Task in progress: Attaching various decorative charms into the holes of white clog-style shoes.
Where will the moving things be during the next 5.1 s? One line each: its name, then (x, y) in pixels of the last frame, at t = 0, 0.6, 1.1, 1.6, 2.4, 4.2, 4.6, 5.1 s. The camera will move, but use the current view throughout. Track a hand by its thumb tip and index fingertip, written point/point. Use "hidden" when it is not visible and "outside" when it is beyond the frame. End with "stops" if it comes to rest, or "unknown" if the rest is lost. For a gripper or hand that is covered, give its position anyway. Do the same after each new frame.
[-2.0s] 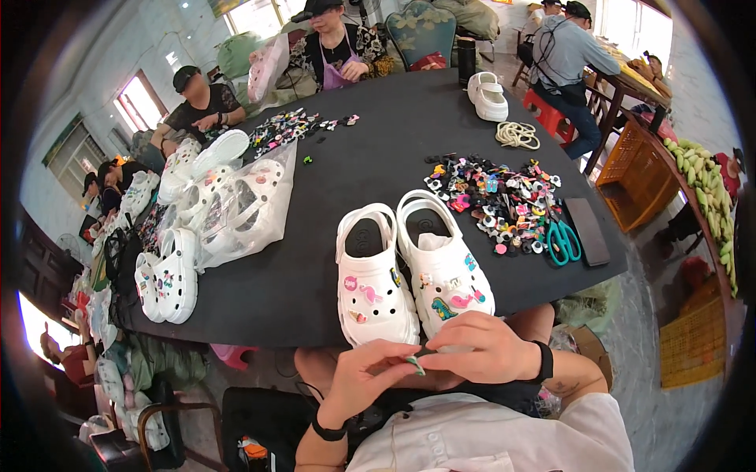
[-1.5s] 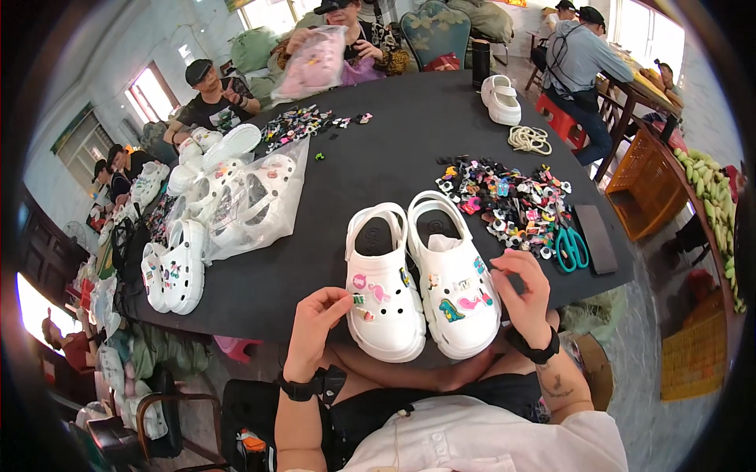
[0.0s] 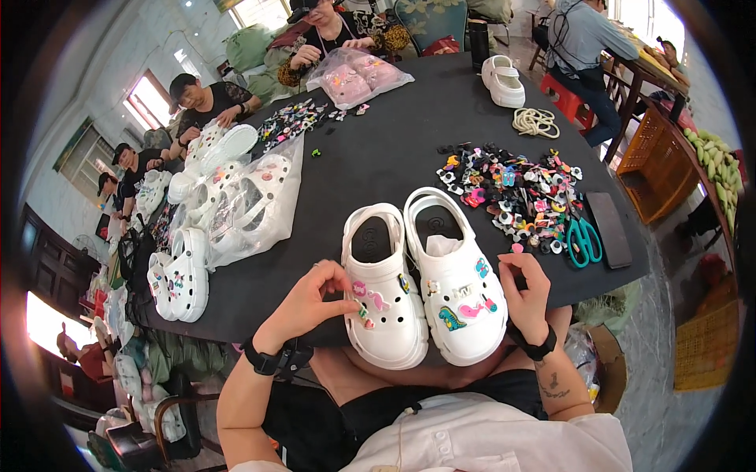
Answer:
white clog with pink flamingo charm: (383, 288) (381, 288) (383, 289) (383, 291) (382, 290) (379, 275) stops
left hand: (353, 309)/(350, 284) (364, 308)/(362, 270) (368, 309)/(359, 272) (371, 308)/(357, 270) (358, 314)/(358, 301) (421, 328)/(418, 305) stops
right hand: (504, 268)/(504, 258) (505, 268)/(504, 259) (505, 267)/(504, 259) (505, 265)/(504, 256) (502, 266)/(501, 256) (517, 166)/(511, 155) (528, 171)/(527, 164) (531, 174)/(527, 167)

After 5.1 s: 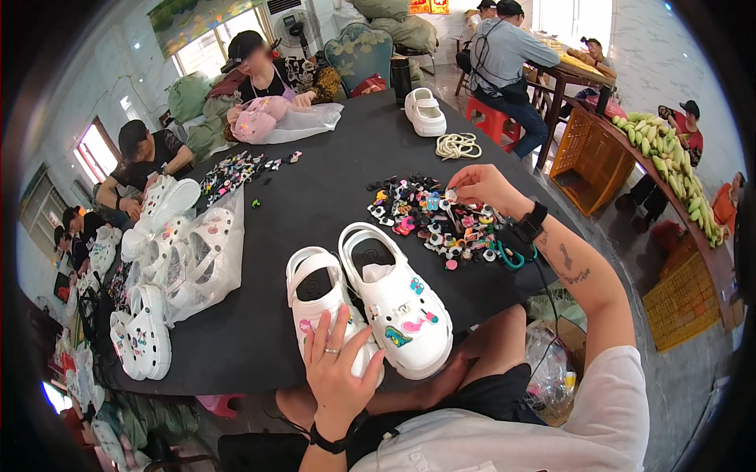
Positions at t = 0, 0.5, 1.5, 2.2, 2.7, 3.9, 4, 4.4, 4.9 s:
white clog with pink flamingo charm: (324, 307) (323, 306) (325, 307) (331, 324) (325, 318) (329, 316) stops
rainbow striped charm: hidden hidden (434, 226) (402, 324) (353, 343) hidden hidden hidden hidden
left hand: (380, 354)/(369, 333) (373, 354)/(366, 333) (376, 355)/(368, 335) (323, 373)/(306, 361) (376, 379)/(349, 364) (383, 374)/(350, 353) stops
right hand: (456, 194)/(452, 189) (445, 189)/(433, 184) (445, 222)/(436, 219) (412, 323)/(399, 313) (360, 337)/(351, 333) (448, 169)/(440, 165) (444, 169)/(434, 165) (448, 167)/(442, 166) (435, 173)/(429, 175)

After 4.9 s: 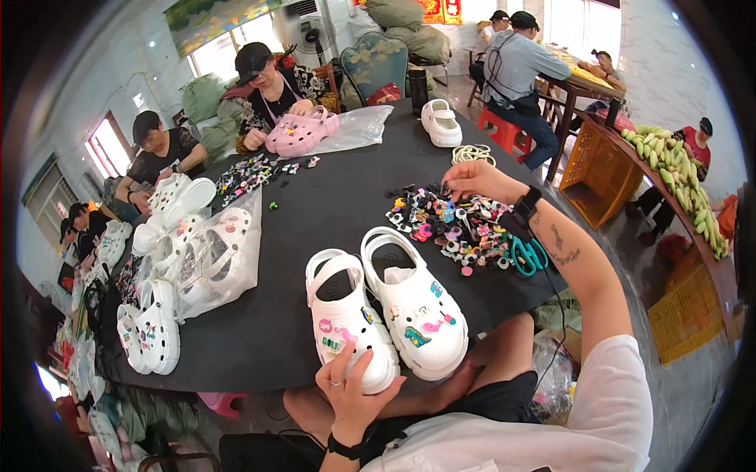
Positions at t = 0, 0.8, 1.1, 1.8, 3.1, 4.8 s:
pink cupcake charm: (448, 191) (410, 373) (367, 368) (358, 349) stops
left hand: (399, 377)/(368, 356) (409, 391)/(403, 358) (367, 377)/(365, 358) (352, 351)/(348, 344) (362, 350)/(352, 350) (359, 350)/(341, 305)
right hand: (450, 183)/(444, 185) (436, 373)/(411, 375) (443, 365)/(425, 366) (473, 270)/(475, 257) (473, 278)/(471, 269) (469, 280)/(466, 272)

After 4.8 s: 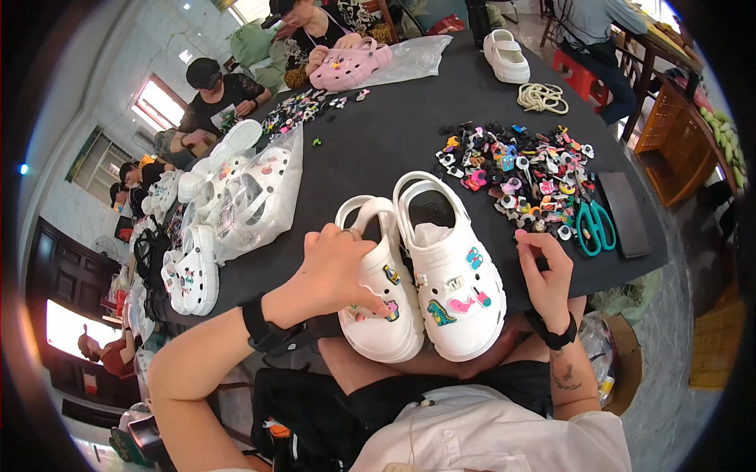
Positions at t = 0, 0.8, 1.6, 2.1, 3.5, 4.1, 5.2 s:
white clog with pink flamingo charm: (380, 281) (381, 282) (378, 283) (376, 281) (376, 281) (376, 281) (192, 317)
white clog with dinosaur charm: (450, 268) (450, 268) (450, 268) (450, 268) (450, 268) (439, 273) (224, 285)
left hand: (384, 310)/(372, 257) (382, 322)/(382, 294) (381, 319)/(373, 285) (300, 327)/(272, 312) (320, 327)/(309, 308) (359, 335)/(340, 310) (234, 358)/(203, 330)
right hand: (525, 246)/(523, 236) (519, 248)/(517, 238) (518, 247)/(515, 238) (520, 244)/(518, 235) (520, 248)/(519, 239) (481, 363)/(516, 253) (298, 356)/(257, 276)

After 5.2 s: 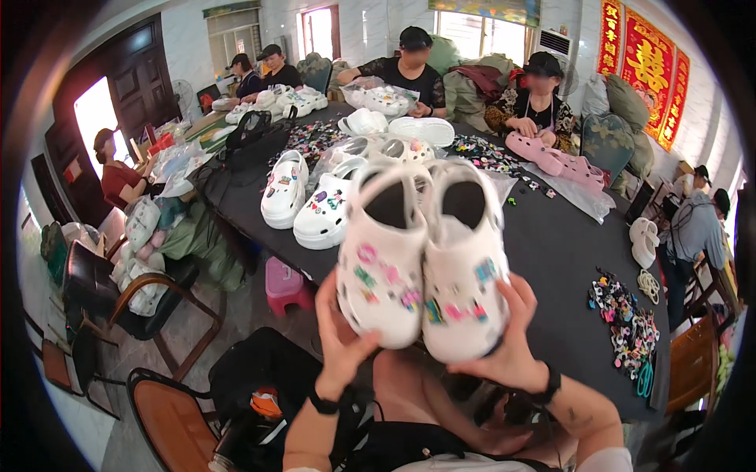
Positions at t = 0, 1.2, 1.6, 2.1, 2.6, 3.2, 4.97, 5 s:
white clog with pink flamingo charm: (383, 257) (375, 207) (375, 207) (375, 207) (375, 207) (375, 207) (369, 234) (370, 233)
white clog with dinosaur charm: (465, 262) (429, 230) (429, 230) (429, 230) (429, 230) (429, 230) (417, 227) (417, 227)
white clog with Toy Story charm: (285, 189) (285, 189) (301, 166) (283, 163) (251, 217) (522, 297) (547, 324) (547, 324)
white clog with purple popsicle charm: (327, 206) (327, 206) (325, 210) (313, 197) (291, 255) (533, 376) (580, 361) (581, 361)
left hand: (383, 333)/(337, 270) (323, 166)/(311, 163) (351, 193)/(342, 181) (309, 186)/(298, 184) (261, 206)/(247, 230) (542, 361)/(536, 350) (402, 235)/(397, 196) (405, 237)/(399, 198)
right hand: (449, 370)/(504, 282) (542, 362)/(547, 345) (542, 363)/(546, 352) (541, 363)/(545, 352) (532, 364)/(537, 353) (572, 419)/(581, 389) (617, 357)/(617, 343) (616, 357)/(617, 343)

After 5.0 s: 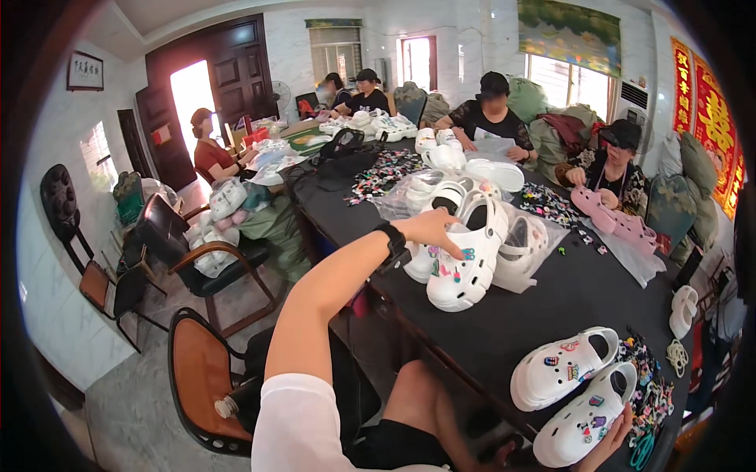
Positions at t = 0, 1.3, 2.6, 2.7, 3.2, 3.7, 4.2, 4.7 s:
white clog with pink flamingo charm: (425, 250) (352, 178) (352, 178) (352, 178) hidden hidden hidden hidden
white clog with dinosaur charm: (468, 254) (376, 196) stops
white clog with Toy Story charm: (563, 367) (563, 367) (559, 378) (557, 376) (561, 378) stops
left hand: (454, 260)/(457, 226) (394, 233)/(373, 204) (543, 425)/(563, 387) (551, 424)/(573, 385) (548, 430)/(568, 380) (543, 425)/(566, 381) (535, 466)/(571, 433) (539, 468)/(569, 440)
right hand: (620, 418)/(626, 405) (621, 421)/(625, 408) (568, 442)/(598, 442) (574, 437)/(597, 441) (565, 430)/(597, 431) (579, 429)/(592, 434) (614, 434)/(622, 431) (610, 437)/(619, 435)

